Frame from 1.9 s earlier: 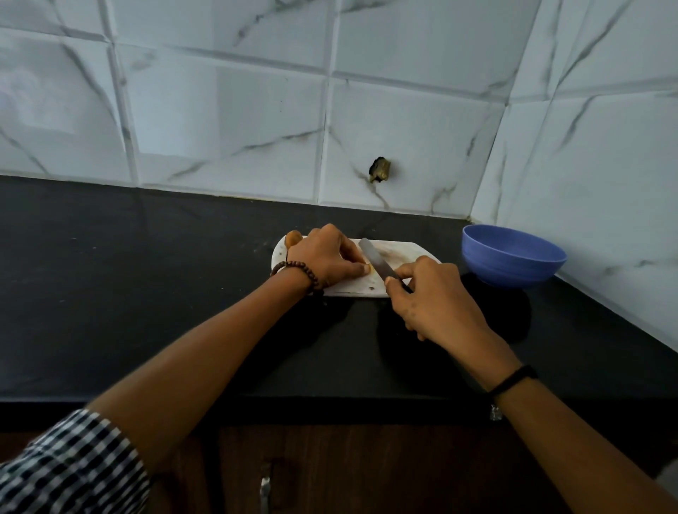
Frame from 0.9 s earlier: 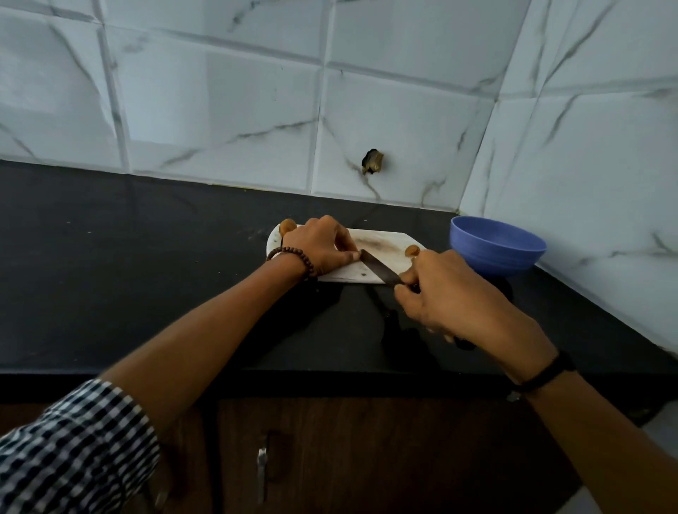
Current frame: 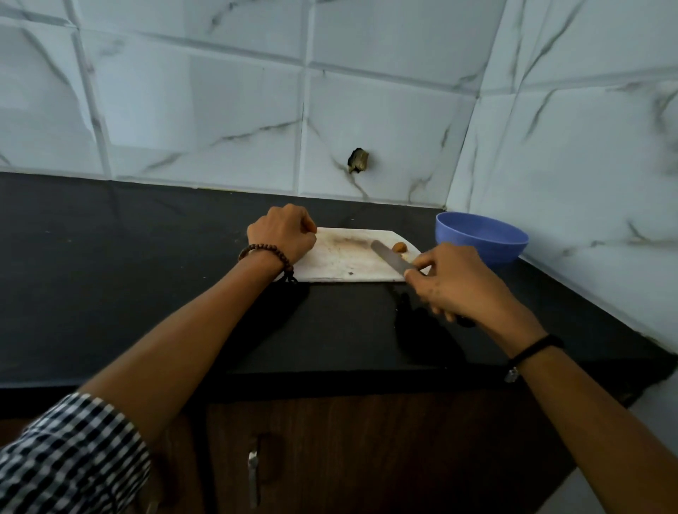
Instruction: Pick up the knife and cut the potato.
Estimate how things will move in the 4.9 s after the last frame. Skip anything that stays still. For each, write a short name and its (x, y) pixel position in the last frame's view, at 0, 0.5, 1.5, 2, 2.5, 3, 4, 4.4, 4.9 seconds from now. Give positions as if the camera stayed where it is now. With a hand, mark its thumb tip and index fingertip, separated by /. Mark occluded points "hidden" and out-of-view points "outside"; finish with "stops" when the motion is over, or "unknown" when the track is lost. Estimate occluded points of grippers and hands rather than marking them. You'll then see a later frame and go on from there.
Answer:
black-handled kitchen knife: (411, 272) (410, 257) (362, 219) (363, 222) (361, 227) (371, 239) (371, 257) (361, 257) (391, 279)
brown-skinned potato chunk: hidden (311, 226) (312, 228) (346, 247) (348, 258) stops
left hand: (308, 230)/(315, 229) (291, 220)/(294, 215) (314, 225)/(311, 217) (347, 249)/(344, 242) (355, 261)/(346, 251) (360, 255)/(347, 248) (353, 253)/(345, 247) stops
right hand: (406, 270)/(403, 269) (403, 253)/(403, 252) (355, 215)/(361, 229) (359, 217)/(360, 227) (357, 222)/(357, 228) (370, 235)/(370, 240) (367, 252)/(376, 274) (355, 255)/(363, 260) (383, 278)/(394, 289)

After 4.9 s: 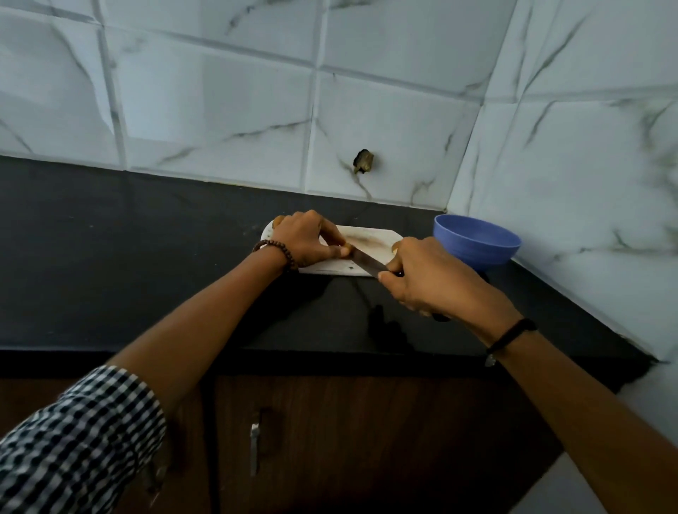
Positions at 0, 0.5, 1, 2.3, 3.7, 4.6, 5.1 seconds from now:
black-handled kitchen knife: (388, 273) (394, 242) (361, 210) (377, 248) (370, 254) (410, 272) (382, 259)
brown-skinned potato chunk: (347, 250) (350, 251) (347, 230) hidden hidden hidden hidden
small potato wedge: hidden hidden (343, 249) (352, 257) (355, 257) (353, 254) (349, 255)
right hand: (381, 272)/(390, 284) (376, 253)/(390, 257) (350, 231)/(357, 224) (371, 246)/(374, 256) (371, 255)/(375, 266) (403, 269)/(406, 285) (374, 252)/(369, 265)

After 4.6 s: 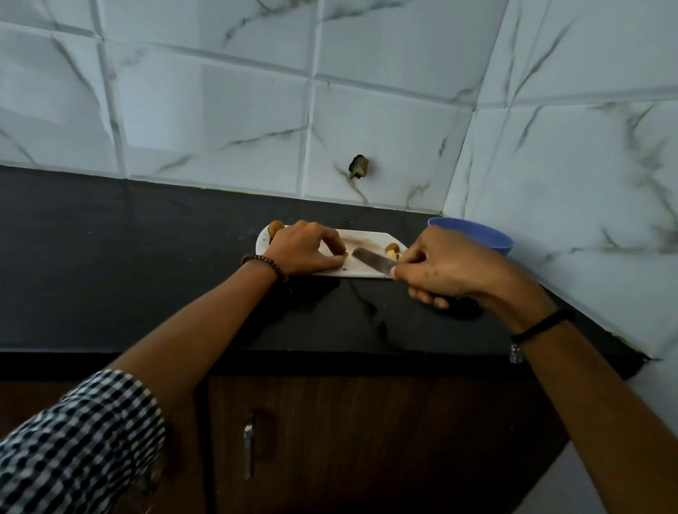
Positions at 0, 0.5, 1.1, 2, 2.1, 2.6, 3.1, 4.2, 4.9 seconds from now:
black-handled kitchen knife: (400, 272) (375, 261) (378, 247) (380, 252) (379, 250) (379, 251) (382, 253) (364, 260) (368, 262)
left hand: (345, 253)/(345, 248) (341, 253)/(347, 249) (343, 251)/(344, 250) (314, 228)/(305, 230) (311, 231)/(302, 232) (314, 230)/(318, 225) (347, 251)/(344, 247) (349, 246)/(345, 243) (354, 247)/(351, 243)
right hand: (393, 270)/(396, 285) (366, 254)/(362, 267) (369, 238)/(370, 258) (368, 240)/(371, 253) (369, 240)/(372, 252) (369, 242)/(370, 255) (375, 242)/(365, 259) (365, 263)/(366, 277) (365, 258)/(362, 252)

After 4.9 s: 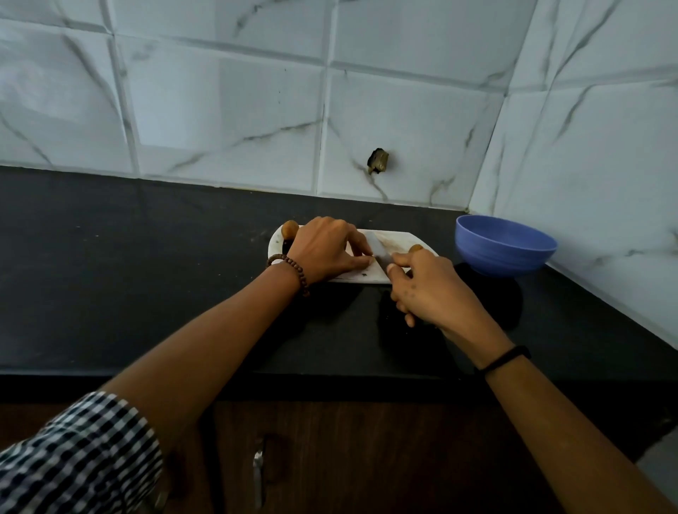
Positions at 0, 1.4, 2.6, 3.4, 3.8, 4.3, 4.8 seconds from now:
black-handled kitchen knife: (391, 268) (423, 284) (402, 286) (408, 277) (434, 279) (433, 276) (408, 269)
pale potato slice: (336, 244) (336, 244) (336, 244) (336, 244) (336, 244) (336, 244) (366, 259)
left hand: (375, 251)/(371, 246) (371, 257)/(366, 251) (363, 256)/(364, 252) (338, 227)/(346, 208) (320, 221)/(329, 211) (327, 231)/(331, 227) (365, 258)/(366, 254)
right hand: (387, 263)/(384, 256) (417, 277)/(410, 284) (399, 291)/(400, 299) (396, 277)/(396, 270) (424, 278)/(422, 280) (423, 275)/(420, 274) (400, 268)/(399, 273)

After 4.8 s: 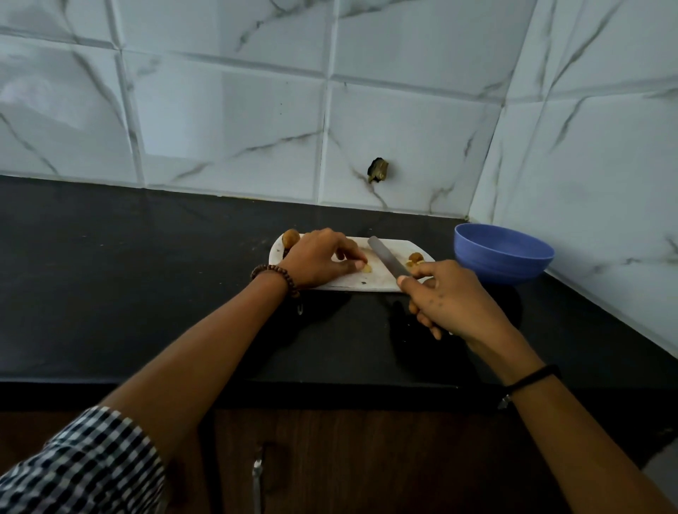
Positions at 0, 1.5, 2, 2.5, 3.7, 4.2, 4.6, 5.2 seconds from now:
black-handled kitchen knife: (406, 278) (396, 280) (396, 282) (388, 279) (393, 281) (386, 283) (387, 295) (423, 308)
right hand: (398, 276)/(397, 281) (392, 275)/(390, 284) (391, 276)/(389, 265) (385, 278)/(389, 290) (384, 279)/(388, 285) (378, 295)/(389, 291) (379, 300)/(388, 294) (411, 309)/(407, 295)

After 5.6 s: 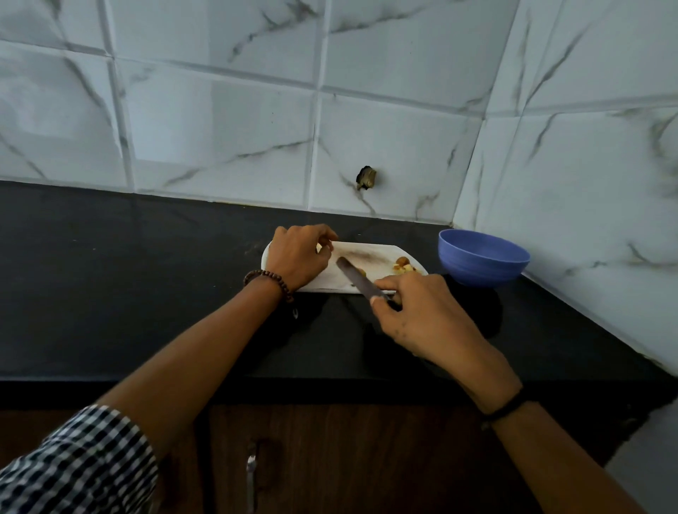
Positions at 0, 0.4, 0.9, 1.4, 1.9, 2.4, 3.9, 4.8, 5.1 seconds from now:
black-handled kitchen knife: (380, 298) (414, 291) (397, 268) (337, 227) (357, 237) (383, 249) (376, 269) (401, 296) (415, 274)
brown-skinned potato chunk: hidden (326, 244) (326, 244) (325, 243) (341, 256) (354, 274) stops
left hand: (328, 243)/(337, 236) (315, 239)/(322, 230) (307, 237)/(313, 231) (305, 238)/(314, 236) (328, 239)/(329, 235) (346, 253)/(347, 252) (357, 268)/(352, 264) (356, 269)/(354, 258) (353, 270)/(358, 261)
right hand: (371, 294)/(368, 275) (405, 292)/(406, 269) (382, 271)/(390, 272) (323, 243)/(335, 237) (343, 257)/(351, 249) (364, 264)/(370, 256) (369, 269)/(373, 276) (397, 294)/(393, 298) (404, 274)/(401, 273)

